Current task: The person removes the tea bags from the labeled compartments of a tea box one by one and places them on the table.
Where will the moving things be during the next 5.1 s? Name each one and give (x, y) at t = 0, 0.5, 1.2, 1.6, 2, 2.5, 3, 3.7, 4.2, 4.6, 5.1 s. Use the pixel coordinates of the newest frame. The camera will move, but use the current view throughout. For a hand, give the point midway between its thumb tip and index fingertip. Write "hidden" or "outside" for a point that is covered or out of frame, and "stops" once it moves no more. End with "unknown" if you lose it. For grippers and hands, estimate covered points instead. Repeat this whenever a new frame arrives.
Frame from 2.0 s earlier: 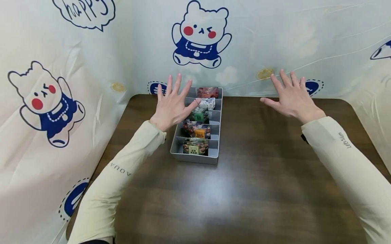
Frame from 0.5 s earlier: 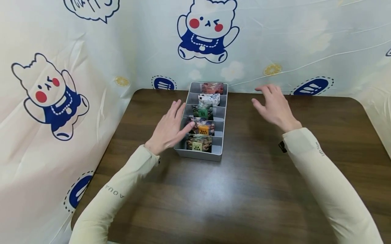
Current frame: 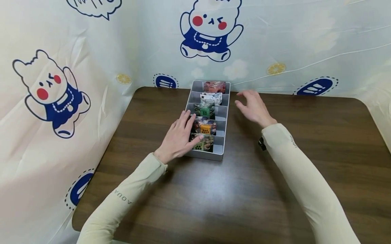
white and black tea bag: (213, 99) (213, 99) (213, 99) (213, 99) (213, 99) (213, 98) (214, 98) (214, 96) (218, 92) (219, 90) (220, 90)
right hand: (231, 97) (220, 96) (216, 94) (216, 95) (216, 96) (217, 97) (217, 98) (220, 95) (223, 91) (224, 88) (225, 85)

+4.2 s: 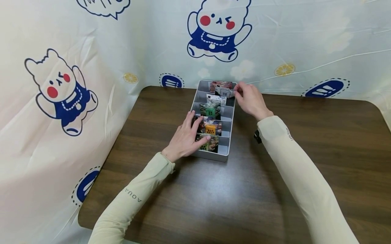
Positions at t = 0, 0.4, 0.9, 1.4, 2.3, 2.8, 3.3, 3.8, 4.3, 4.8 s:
white and black tea bag: (224, 93) (225, 91) (226, 90) (231, 92) (240, 91) (246, 91) (250, 93) (249, 100) (248, 105) (247, 108)
right hand: (229, 91) (230, 89) (232, 86) (235, 85) (246, 83) (252, 83) (257, 85) (256, 92) (254, 98) (254, 100)

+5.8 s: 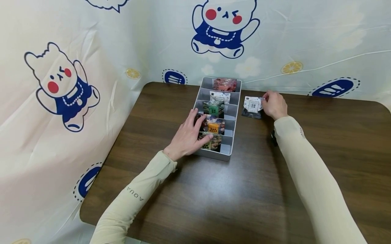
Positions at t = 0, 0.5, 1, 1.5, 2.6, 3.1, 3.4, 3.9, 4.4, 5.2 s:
right hand: (259, 99) (259, 98) (260, 98) (257, 95) (234, 82) (230, 81) (230, 80) (230, 83) (227, 87) (226, 89)

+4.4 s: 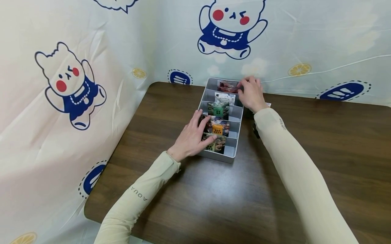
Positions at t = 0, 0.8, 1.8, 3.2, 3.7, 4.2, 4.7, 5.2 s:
red and black tea bag: (229, 87) (227, 90) (228, 90) (234, 84) (239, 80) (247, 80) (259, 84) (271, 90)
right hand: (233, 89) (231, 90) (233, 90) (240, 78) (246, 74) (255, 73) (267, 75) (281, 81)

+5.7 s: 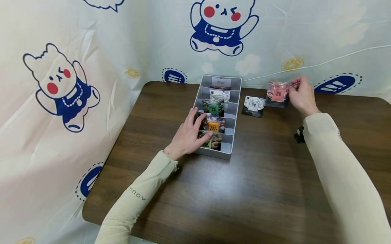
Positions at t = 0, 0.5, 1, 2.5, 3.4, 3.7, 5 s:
red and black tea bag: (278, 94) (285, 102) (284, 108) (283, 112) stops
right hand: (287, 84) (294, 89) (293, 97) (291, 103) (291, 103) (288, 101) (223, 87)

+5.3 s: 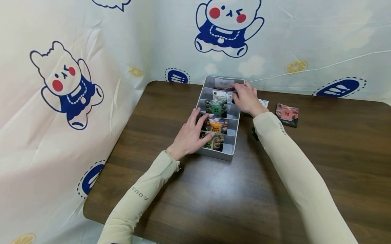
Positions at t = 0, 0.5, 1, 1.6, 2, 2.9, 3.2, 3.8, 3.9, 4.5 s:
red and black tea bag: (224, 88) (225, 88) (227, 88) (241, 79) (257, 83) (307, 111) (318, 116) (318, 120) stops
right hand: (226, 88) (226, 89) (230, 87) (249, 74) (264, 78) (316, 102) (327, 107) (326, 111) stops

